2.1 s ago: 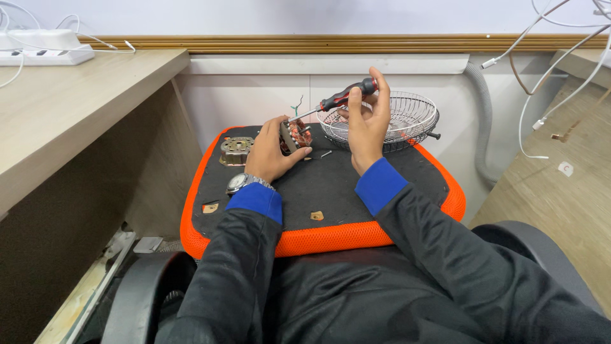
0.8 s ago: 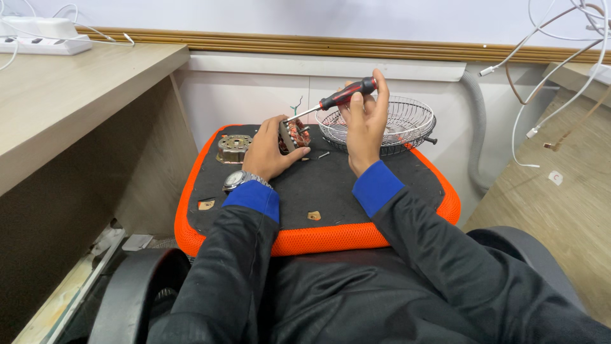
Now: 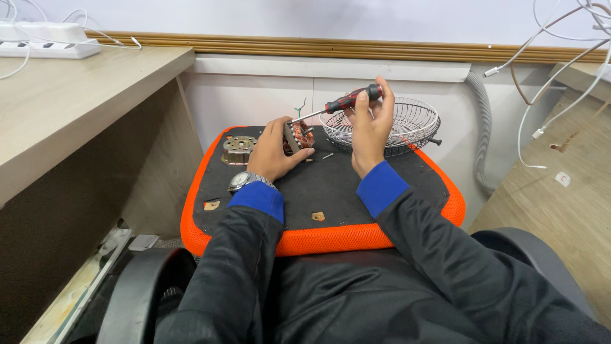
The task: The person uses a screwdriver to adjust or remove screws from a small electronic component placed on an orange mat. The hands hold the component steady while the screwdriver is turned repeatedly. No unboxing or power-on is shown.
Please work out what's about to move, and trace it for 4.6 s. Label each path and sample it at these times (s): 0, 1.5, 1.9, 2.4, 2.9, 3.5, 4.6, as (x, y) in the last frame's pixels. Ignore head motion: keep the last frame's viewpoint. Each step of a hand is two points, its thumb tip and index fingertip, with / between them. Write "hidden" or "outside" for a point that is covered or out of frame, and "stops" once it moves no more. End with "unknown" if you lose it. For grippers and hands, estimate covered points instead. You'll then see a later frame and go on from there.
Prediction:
right hand: (363, 92)/(377, 76) (358, 101)/(361, 94) (362, 100)/(365, 90) (362, 95)/(370, 82) (360, 95)/(368, 84) (357, 96)/(365, 85) (366, 98)/(367, 94)

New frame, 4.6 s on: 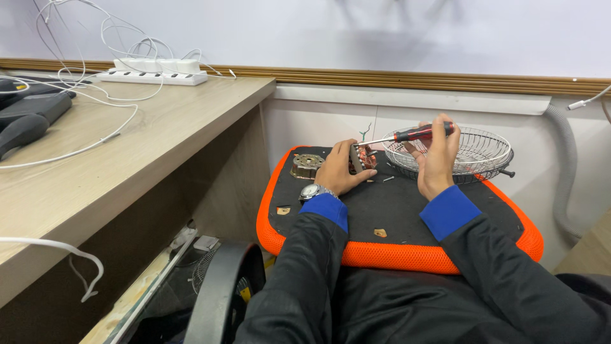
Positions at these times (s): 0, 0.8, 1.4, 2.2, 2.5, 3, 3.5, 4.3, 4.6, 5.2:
red and black screwdriver: (406, 136) (406, 133) (406, 134) (406, 135) (405, 135) (406, 136) (406, 137) (430, 143) (428, 140) (422, 138)
right hand: (439, 124)/(438, 120) (436, 127)/(444, 114) (433, 126)/(443, 115) (435, 126)/(441, 116) (435, 129)/(440, 119) (435, 125)/(439, 117) (429, 128)/(437, 119) (445, 130)/(461, 123) (441, 128)/(462, 121) (436, 126)/(450, 118)

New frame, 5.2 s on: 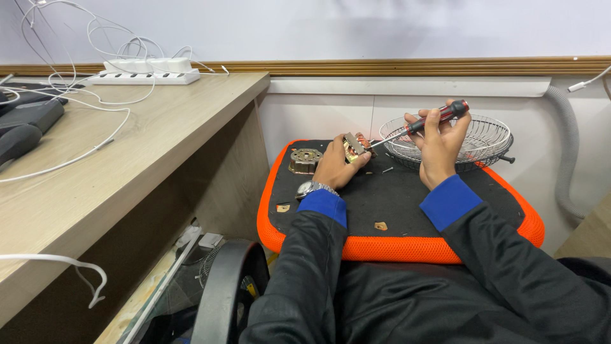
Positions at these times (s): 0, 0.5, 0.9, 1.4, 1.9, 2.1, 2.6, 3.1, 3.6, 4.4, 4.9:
red and black screwdriver: (419, 125) (414, 129) (406, 120) stops
left hand: (368, 156)/(341, 135) (367, 161)/(342, 133) (363, 154)/(339, 125) (363, 156)/(340, 126) (362, 156)/(338, 126) (362, 157)/(338, 127) (361, 156)/(338, 126) (362, 155)/(338, 125) (362, 155)/(331, 127) stops
right hand: (433, 112)/(447, 103) (432, 113)/(438, 106) (433, 104)/(442, 89) (420, 103)/(442, 84) (420, 107)/(440, 83) (425, 107)/(440, 85) (419, 107)/(442, 86) (428, 108)/(444, 86) (430, 104)/(442, 85) (420, 104)/(438, 83) (429, 106)/(443, 86)

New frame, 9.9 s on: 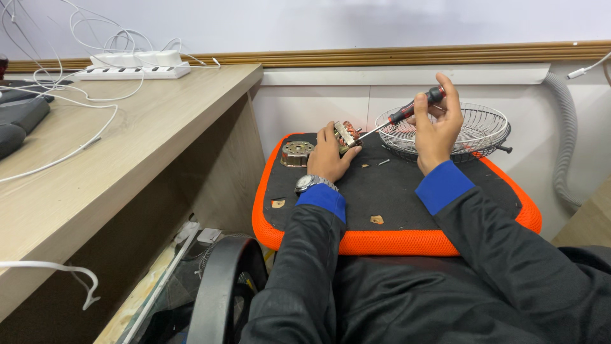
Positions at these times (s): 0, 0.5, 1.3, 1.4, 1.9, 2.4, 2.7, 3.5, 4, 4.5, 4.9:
right hand: (418, 95)/(437, 74) (427, 95)/(440, 73) (427, 98)/(440, 76) (428, 96)/(439, 77) (424, 96)/(439, 77) (424, 98)/(442, 81) (422, 97)/(438, 79) (423, 101)/(439, 82) (424, 98)/(439, 78) (430, 100)/(439, 81) (430, 102)/(442, 81)

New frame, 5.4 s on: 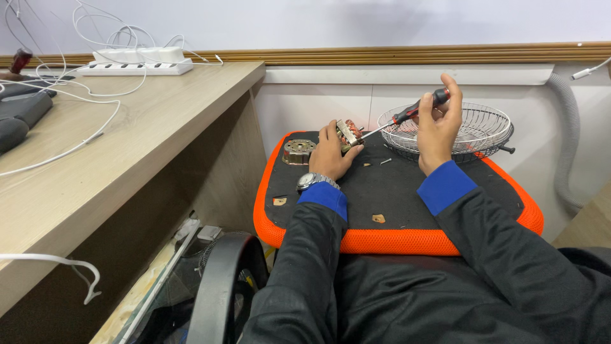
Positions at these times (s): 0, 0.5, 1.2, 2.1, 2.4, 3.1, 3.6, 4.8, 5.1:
left hand: (361, 147)/(332, 120) (361, 147)/(332, 119) (360, 147)/(331, 121) (361, 148)/(332, 121) (361, 147)/(332, 120) (362, 150)/(344, 118) (358, 161)/(345, 117) (357, 162)/(344, 119) (358, 161)/(340, 120)

